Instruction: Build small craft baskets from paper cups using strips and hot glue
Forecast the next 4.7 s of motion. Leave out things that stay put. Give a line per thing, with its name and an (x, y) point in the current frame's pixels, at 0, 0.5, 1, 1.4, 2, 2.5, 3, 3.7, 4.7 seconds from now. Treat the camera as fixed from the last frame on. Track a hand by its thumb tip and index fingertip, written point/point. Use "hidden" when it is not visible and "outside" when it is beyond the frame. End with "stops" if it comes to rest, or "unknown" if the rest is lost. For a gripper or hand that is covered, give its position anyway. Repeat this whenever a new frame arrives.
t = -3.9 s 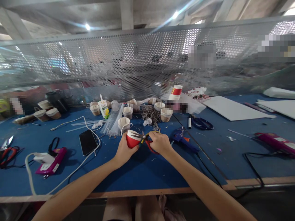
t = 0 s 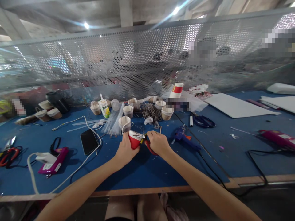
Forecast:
right hand: (163, 137)/(162, 134) (163, 137)/(163, 135) (164, 137)/(163, 135) (161, 138)/(162, 132) (160, 139)/(161, 132) (163, 139)/(162, 135) (162, 141)/(163, 138) (163, 141)/(165, 142) (163, 136)/(164, 132)

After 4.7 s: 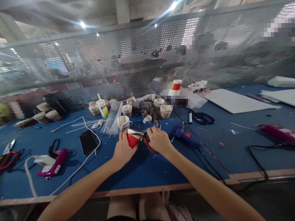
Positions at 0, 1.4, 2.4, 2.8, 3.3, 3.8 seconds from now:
left hand: (149, 142)/(143, 129) (153, 145)/(149, 134) stops
right hand: (163, 135)/(163, 130) (162, 136)/(162, 133) (163, 135)/(163, 135) (162, 136)/(162, 135) (161, 137)/(163, 136) (160, 140)/(162, 134)

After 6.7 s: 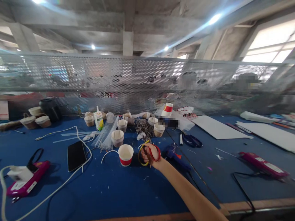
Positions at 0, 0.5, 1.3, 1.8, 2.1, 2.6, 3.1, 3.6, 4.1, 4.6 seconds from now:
red and white paper cup: (126, 155) (126, 155) (127, 154) (132, 149) (132, 150) (131, 150) (132, 151) stops
right hand: (158, 143)/(159, 150) (156, 143)/(156, 152) (155, 148)/(157, 155) (160, 149)/(160, 147) (159, 150)/(159, 147) (158, 152)/(159, 149) (160, 151)/(159, 149) (159, 151)/(158, 144) (162, 151)/(159, 148) (162, 152)/(160, 147)

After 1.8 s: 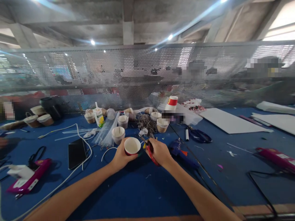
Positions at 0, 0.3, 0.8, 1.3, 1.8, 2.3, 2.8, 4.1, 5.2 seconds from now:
left hand: (151, 153)/(146, 138) (152, 153)/(146, 139) (151, 152)/(145, 140) (152, 154)/(146, 140) (153, 156)/(149, 140) (153, 156)/(149, 141) (153, 158)/(149, 141) (155, 158)/(151, 142) (154, 160)/(152, 143)

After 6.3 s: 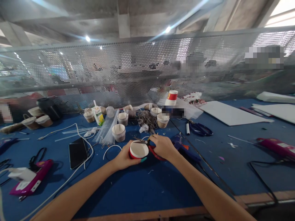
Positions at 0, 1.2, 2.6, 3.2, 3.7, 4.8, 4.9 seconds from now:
left hand: (157, 160)/(156, 143) (156, 164)/(157, 144) (157, 163)/(156, 147) (157, 160)/(154, 144) (156, 163)/(155, 144) (156, 166)/(157, 145) (157, 166)/(157, 145)

